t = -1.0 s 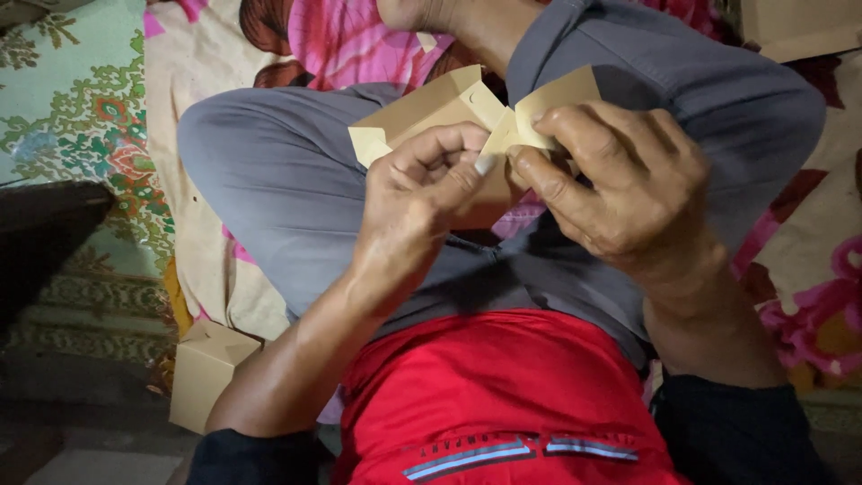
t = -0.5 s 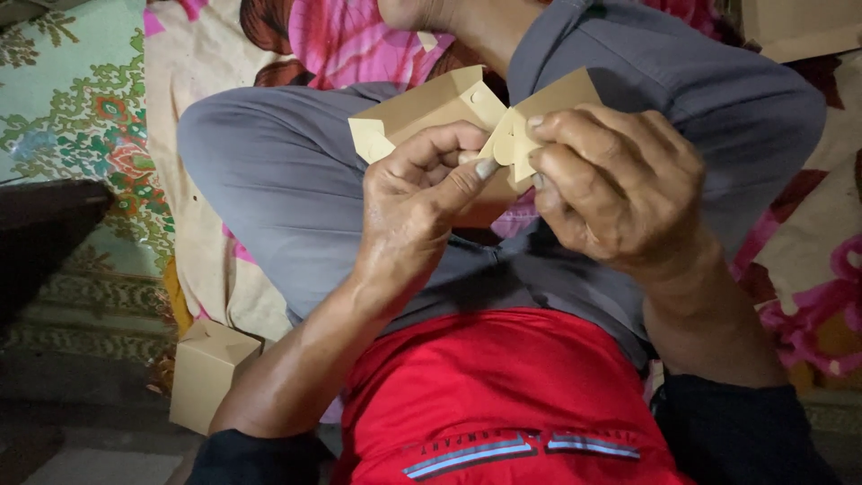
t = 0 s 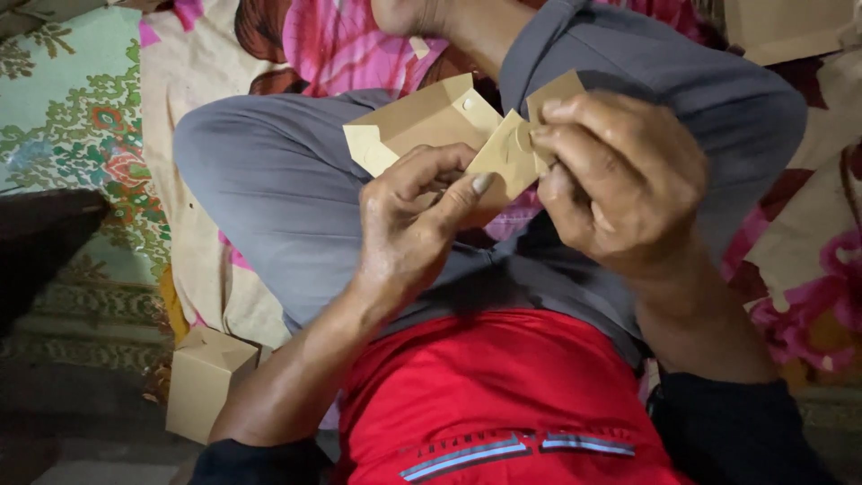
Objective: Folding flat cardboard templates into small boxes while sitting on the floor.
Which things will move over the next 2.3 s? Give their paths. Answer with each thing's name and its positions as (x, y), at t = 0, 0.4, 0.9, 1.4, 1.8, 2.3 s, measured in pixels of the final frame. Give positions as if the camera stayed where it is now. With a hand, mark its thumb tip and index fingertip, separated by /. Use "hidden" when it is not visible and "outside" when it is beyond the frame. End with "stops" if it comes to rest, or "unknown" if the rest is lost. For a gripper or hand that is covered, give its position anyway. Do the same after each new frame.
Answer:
left hand: (481, 186)/(481, 166) (495, 197)/(503, 193) (504, 195)/(509, 192) (501, 187)/(512, 186) (491, 181)/(502, 176) (496, 180)/(501, 181)
right hand: (536, 155)/(541, 124) (549, 177)/(527, 120) (549, 173)/(529, 111) (542, 179)/(516, 112) (529, 230)/(529, 139) (598, 169)/(592, 180)

